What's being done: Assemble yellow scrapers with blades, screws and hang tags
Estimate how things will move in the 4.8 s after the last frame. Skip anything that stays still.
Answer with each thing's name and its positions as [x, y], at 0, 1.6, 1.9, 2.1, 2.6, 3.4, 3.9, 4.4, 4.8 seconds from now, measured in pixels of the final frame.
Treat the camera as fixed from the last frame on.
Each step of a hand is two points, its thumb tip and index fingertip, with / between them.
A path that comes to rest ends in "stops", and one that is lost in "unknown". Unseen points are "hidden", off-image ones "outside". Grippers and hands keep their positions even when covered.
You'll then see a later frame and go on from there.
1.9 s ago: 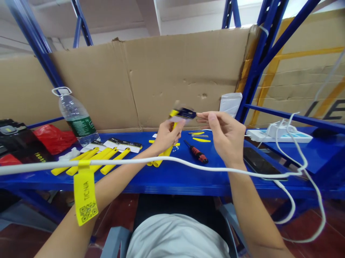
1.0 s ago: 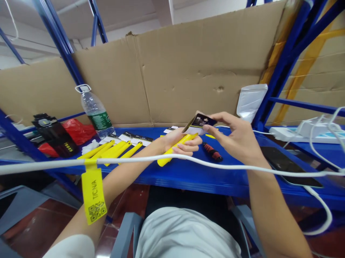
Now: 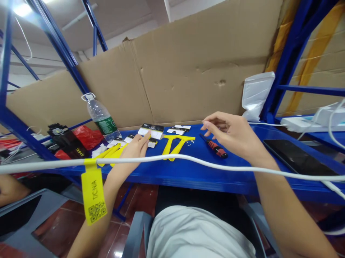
yellow scraper with hang tag: [144, 140] [139, 156] stops
yellow T-shaped scraper handle: [168, 147] [171, 142] [169, 131] [168, 119] [172, 121] [176, 130] [176, 131] [176, 131] [174, 133]
metal scraper blade: hidden hidden hidden hidden hidden hidden hidden [214, 130] [201, 106]
yellow plastic clamp plate: [216, 133] [216, 133] [216, 133] [216, 133] [216, 133] [216, 133] [216, 133] [215, 134] [195, 122]
left hand: [148, 142]/[151, 132] [169, 146]/[169, 140] unknown
right hand: [202, 123]/[203, 127] [215, 123]/[216, 129] [215, 123]/[216, 128] [215, 123]/[216, 128] [218, 118]/[217, 116] [216, 134]/[217, 132] [215, 135]/[217, 132] [210, 131]/[212, 129] [198, 114]/[211, 113]

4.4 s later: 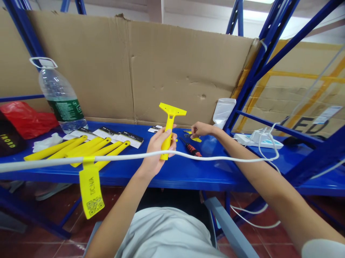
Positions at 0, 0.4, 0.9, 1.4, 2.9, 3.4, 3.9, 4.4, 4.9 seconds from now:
yellow T-shaped scraper handle: [169, 130] [166, 132] [171, 135] [158, 128] [176, 167] [175, 165] [173, 166] stops
metal scraper blade: [191, 135] [193, 112] [187, 125] [207, 115] [184, 140] [186, 132] [180, 137] [183, 140] [185, 140]
yellow plastic clamp plate: [196, 138] [199, 124] [205, 138] [182, 130] [204, 152] [203, 152] [197, 154] stops
left hand: [175, 129]/[178, 127] [178, 132]/[174, 129] [189, 138]/[180, 138] [175, 131]/[167, 133] [200, 152]/[188, 149] [201, 153]/[189, 151] [201, 151]/[188, 150] [198, 153]/[187, 153] [198, 153]/[187, 153]
right hand: [188, 136]/[190, 134] [190, 118]/[198, 120] [186, 131]/[191, 136] [204, 116]/[193, 120] [183, 139]/[186, 139] [187, 132]/[188, 135] [182, 143]/[181, 142] [181, 141]/[184, 140] [182, 140]/[184, 139]

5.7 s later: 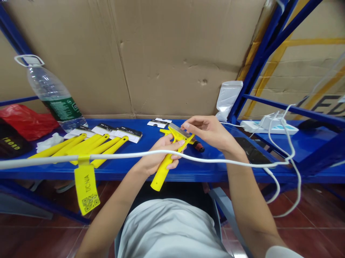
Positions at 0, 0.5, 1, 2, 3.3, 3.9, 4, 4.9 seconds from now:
metal scraper blade: [180, 130] [170, 126] [171, 128] [172, 128] [175, 126] [176, 128] stops
yellow plastic clamp plate: [187, 143] [179, 137] [195, 110] [186, 125] [178, 137] [180, 138] stops
left hand: [190, 143]/[183, 141] [186, 133]/[179, 135] [176, 127]/[173, 136] [182, 127]/[177, 139] [190, 140]/[180, 148] [190, 141]/[180, 150] [190, 142]/[180, 149] [194, 142]/[182, 152]
right hand: [182, 126]/[182, 130] [180, 139]/[172, 132] [193, 117]/[191, 118] [182, 125]/[182, 131] [178, 136]/[178, 135] [181, 137]/[179, 131] [181, 137]/[179, 134] [180, 138]/[181, 136]

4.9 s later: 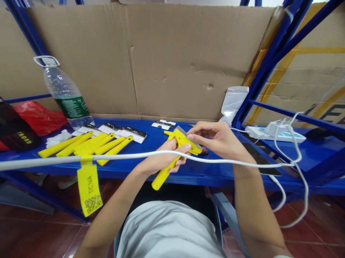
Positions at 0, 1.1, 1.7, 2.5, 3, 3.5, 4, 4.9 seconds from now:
yellow T-shaped scraper handle: [169, 163] [172, 163] [174, 163] [173, 158] [171, 157] [172, 157] [164, 146] [146, 136]
metal scraper blade: [183, 132] [184, 132] [185, 131] [181, 127] [180, 127] [178, 126] [159, 116] [138, 106]
yellow plastic clamp plate: [187, 141] [188, 141] [187, 139] [181, 133] [181, 133] [179, 132] [159, 122] [139, 112]
left hand: [200, 144]/[187, 154] [200, 144]/[190, 155] [196, 142]/[191, 148] [191, 135]/[186, 142] [189, 135]/[185, 143] [187, 134]/[184, 140] [169, 120]/[168, 130] [151, 108]/[150, 120]
right hand: [186, 140]/[187, 138] [189, 136]/[185, 135] [189, 133]/[185, 136] [191, 132]/[189, 135] [191, 133]/[191, 137] [192, 131]/[187, 133] [193, 125]/[190, 124] [179, 139]/[178, 140]

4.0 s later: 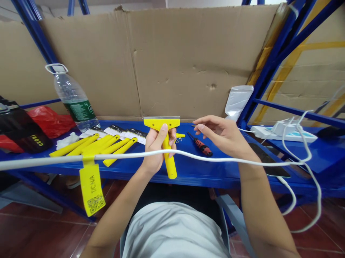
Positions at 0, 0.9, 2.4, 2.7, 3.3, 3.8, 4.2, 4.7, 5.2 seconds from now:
yellow T-shaped scraper handle: [167, 147] [150, 138] [162, 145] [164, 148] [164, 149] [163, 146] stops
metal scraper blade: [162, 118] [142, 108] [163, 117] [164, 119] [165, 119] [163, 116] [159, 114] [160, 114] [162, 114]
yellow plastic clamp plate: [162, 124] [142, 115] [162, 122] [165, 125] [165, 125] [162, 122] stops
small silver screw: hidden hidden [179, 120] [173, 129] [173, 128] [170, 124] stops
left hand: [172, 122]/[171, 131] [154, 110]/[153, 121] [173, 122]/[169, 126] [176, 127]/[174, 129] [178, 128]/[174, 129] [174, 123]/[169, 126] [170, 121]/[166, 125] [172, 121]/[167, 125] [172, 122]/[169, 125]
right hand: [196, 126]/[192, 125] [182, 140]/[181, 140] [179, 118]/[181, 120] [172, 128]/[176, 128] [172, 129]/[176, 126] [177, 125]/[178, 126] [180, 136]/[177, 137] [180, 139]/[178, 139] [183, 144]/[186, 142]

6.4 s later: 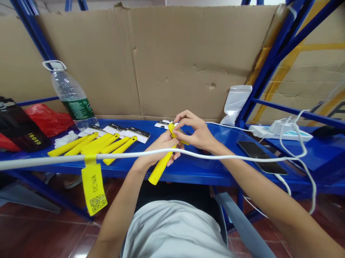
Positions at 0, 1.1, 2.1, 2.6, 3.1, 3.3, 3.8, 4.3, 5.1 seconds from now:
yellow plastic clamp plate: [176, 133] [176, 134] [175, 133] [176, 133] [176, 134] [176, 134] [176, 134] [176, 134] [182, 143]
left hand: [187, 137]/[182, 138] [187, 139]/[182, 139] [187, 136]/[181, 135] [188, 137]/[182, 136] [189, 137]/[183, 138] [189, 137]/[183, 137] [189, 139]/[183, 138] [188, 138]/[183, 138] [185, 144]/[181, 150]

